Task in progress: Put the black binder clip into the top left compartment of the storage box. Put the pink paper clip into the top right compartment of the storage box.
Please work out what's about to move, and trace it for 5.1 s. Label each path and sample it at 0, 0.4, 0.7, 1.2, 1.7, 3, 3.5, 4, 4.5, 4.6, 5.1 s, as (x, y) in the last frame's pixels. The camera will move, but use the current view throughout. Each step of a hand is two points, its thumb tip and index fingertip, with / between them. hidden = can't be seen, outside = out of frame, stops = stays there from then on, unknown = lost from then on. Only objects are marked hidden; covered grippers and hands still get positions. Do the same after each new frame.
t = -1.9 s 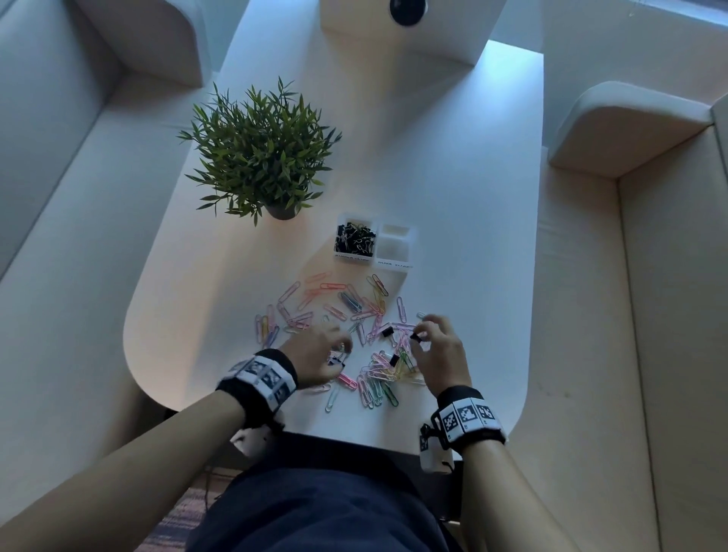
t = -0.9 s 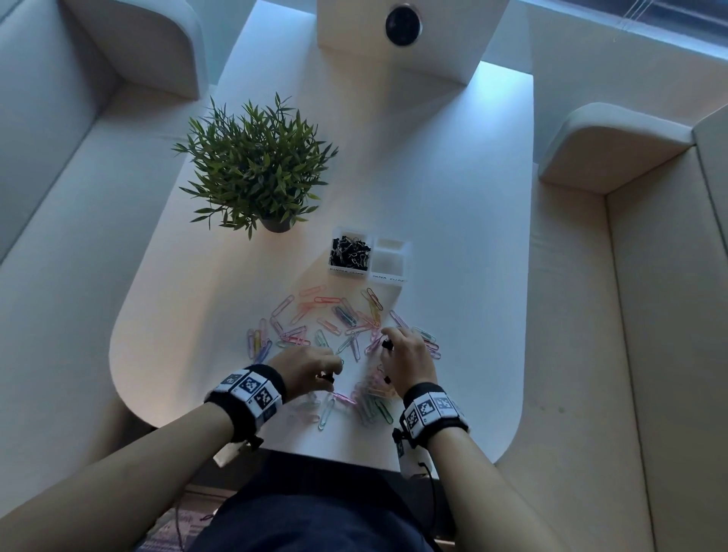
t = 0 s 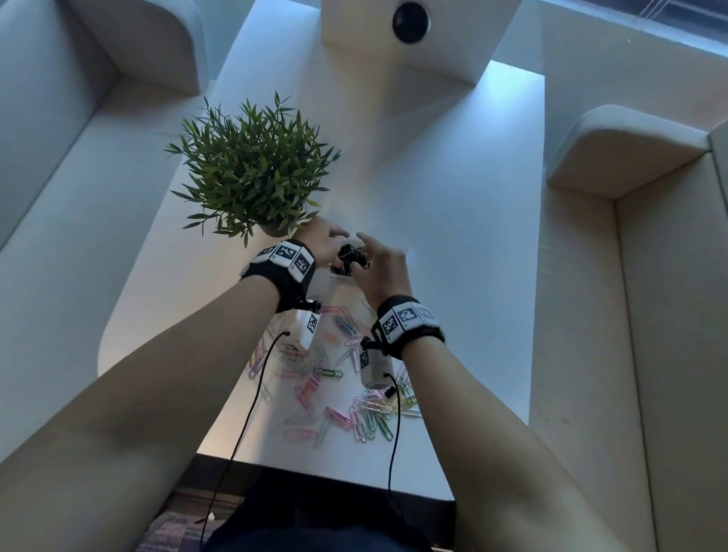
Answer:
black binder clip: (390, 392) (390, 392) (389, 392) (391, 388) (363, 248) hidden hidden hidden hidden hidden hidden
bunch of colored paper clips: hidden hidden hidden hidden hidden (308, 324) (311, 329) (342, 306) (377, 280) (407, 257) (402, 275)
left hand: (340, 239)/(347, 237) (328, 263)/(336, 254) (289, 314)/(294, 305) (254, 351)/(257, 331) (288, 370)/(256, 338) (294, 328)/(299, 320) (315, 341)/(311, 313) (307, 326)/(315, 337) (373, 293)/(363, 297) (394, 279)/(390, 278) (411, 266)/(395, 261)
right hand: (358, 267)/(358, 236) (397, 389)/(386, 373) (385, 400)/(384, 400) (387, 398)/(389, 384) (358, 246)/(364, 242) (338, 336)/(311, 315) (378, 299)/(378, 291) (393, 261)/(389, 249) (355, 357)/(365, 333) (375, 359)/(363, 347) (362, 371)/(366, 350)

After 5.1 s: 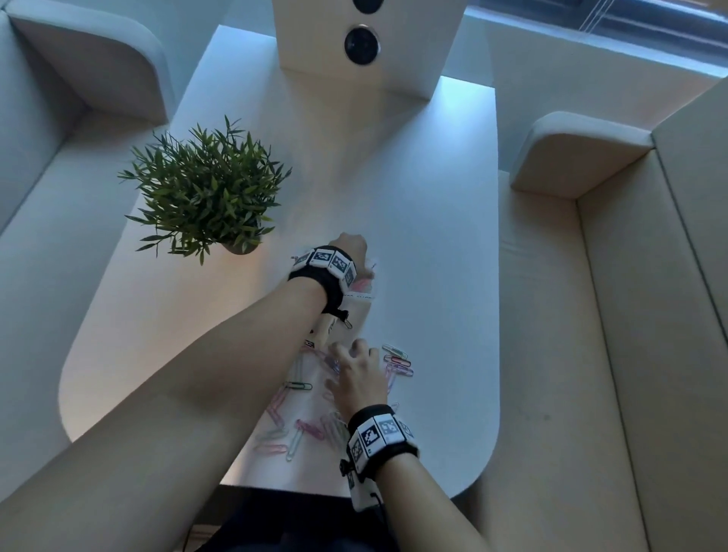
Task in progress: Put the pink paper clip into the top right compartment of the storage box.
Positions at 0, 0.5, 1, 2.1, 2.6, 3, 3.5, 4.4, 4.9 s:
bunch of colored paper clips: hidden (334, 355) (356, 263) hidden hidden hidden hidden hidden hidden
bunch of colored paper clips: hidden hidden hidden (295, 356) (283, 341) (309, 331) (366, 277) hidden hidden
left hand: (372, 273)/(355, 269) (308, 348)/(302, 324) (282, 434)/(247, 345) (290, 380)/(282, 346) (273, 361)/(278, 354) (315, 331)/(308, 335) (353, 272)/(354, 265) (329, 365)/(320, 334) (324, 373)/(318, 341)
right hand: (330, 381)/(334, 359) (344, 365)/(330, 356) (365, 272)/(357, 258) (327, 359)/(321, 359) (336, 333)/(338, 347) (357, 283)/(361, 291) (398, 405)/(401, 343) (355, 372)/(355, 356) (347, 366)/(342, 363)

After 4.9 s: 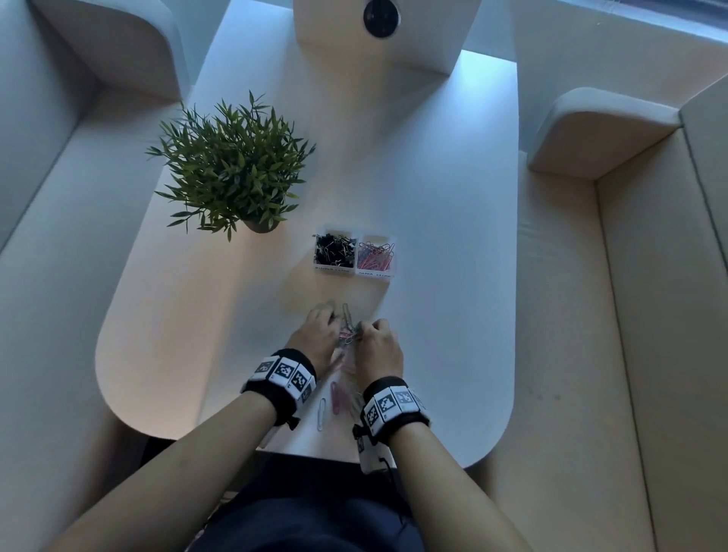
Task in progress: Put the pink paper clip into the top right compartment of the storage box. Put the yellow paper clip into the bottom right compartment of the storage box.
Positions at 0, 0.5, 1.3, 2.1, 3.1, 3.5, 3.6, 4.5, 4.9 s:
bunch of colored paper clips: (348, 333) (348, 325) (380, 255) hidden hidden hidden hidden hidden hidden
bunch of colored paper clips: hidden hidden (362, 380) (362, 380) (350, 344) (345, 338) (344, 336) (379, 252) (376, 253)
left hand: (345, 348)/(338, 318) (317, 329)/(327, 329) (368, 263)/(371, 266) (353, 344)/(328, 294) (344, 359)/(342, 316) (340, 364)/(346, 301) (341, 355)/(341, 320) (332, 334)/(331, 334) (361, 289)/(363, 282)
right hand: (367, 342)/(362, 340) (388, 290)/(384, 285) (416, 421)/(403, 363) (372, 376)/(354, 324) (391, 374)/(373, 361) (353, 371)/(357, 329) (352, 352)/(352, 341) (393, 253)/(390, 262) (399, 254)/(407, 249)

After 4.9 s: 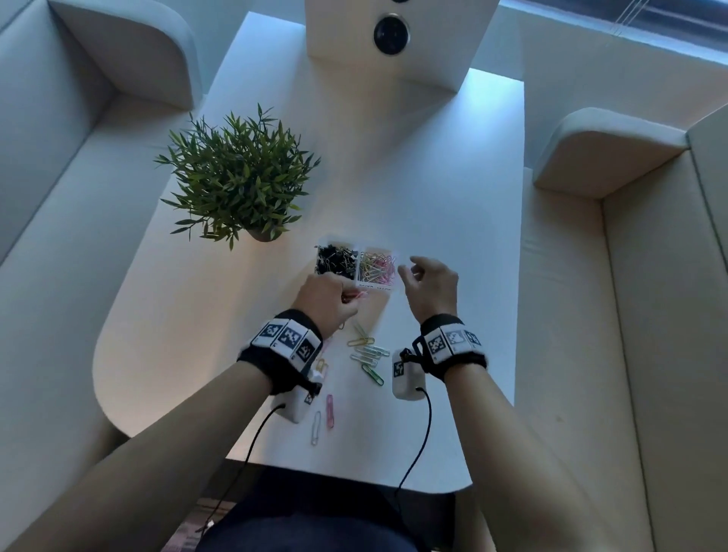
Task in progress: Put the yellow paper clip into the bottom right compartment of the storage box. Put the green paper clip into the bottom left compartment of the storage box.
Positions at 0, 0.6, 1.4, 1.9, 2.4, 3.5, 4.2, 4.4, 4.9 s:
left hand: (360, 301)/(363, 295) (395, 261)/(388, 255) (323, 437)/(287, 377) (325, 366)/(315, 345) (317, 367)/(329, 332) (317, 342)/(313, 349) (364, 272)/(359, 274) (366, 268)/(362, 268) (326, 304)/(342, 291)
right hand: (399, 268)/(408, 263) (411, 345)/(415, 335) (334, 341)/(315, 313) (376, 357)/(360, 327) (360, 360)/(350, 337) (391, 269)/(390, 279) (411, 315)/(425, 291) (414, 357)/(421, 334) (332, 391)/(354, 347)

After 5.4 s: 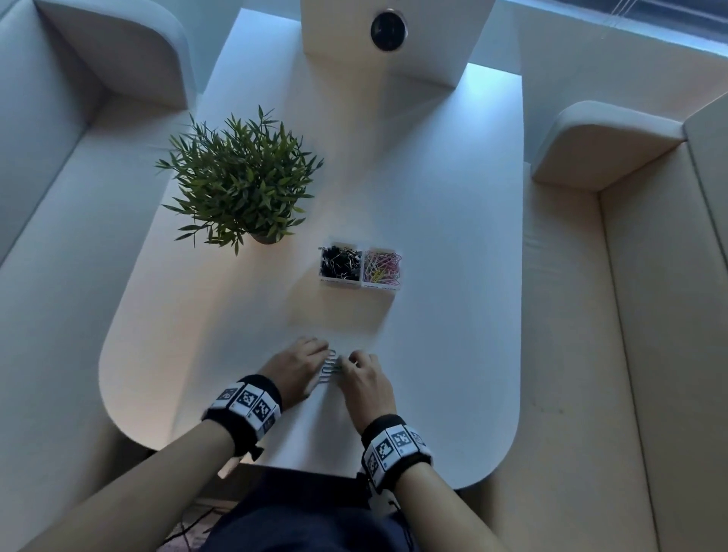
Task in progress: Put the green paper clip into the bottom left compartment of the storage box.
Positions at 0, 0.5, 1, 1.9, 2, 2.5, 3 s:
small bunch of pale paper clips: (329, 366) (337, 364) (338, 359) (385, 262) (385, 265) hidden hidden
left hand: (317, 375)/(327, 356) (318, 367)/(324, 365) (315, 359)/(323, 361) (392, 261)/(384, 256) (378, 254)/(374, 252) (339, 413)/(332, 416) (307, 412)/(325, 410)
right hand: (345, 384)/(340, 375) (355, 402)/(357, 380) (353, 371)/(360, 362) (405, 286)/(412, 294) (395, 272)/(403, 277) (362, 345)/(366, 335) (384, 355)/(376, 355)

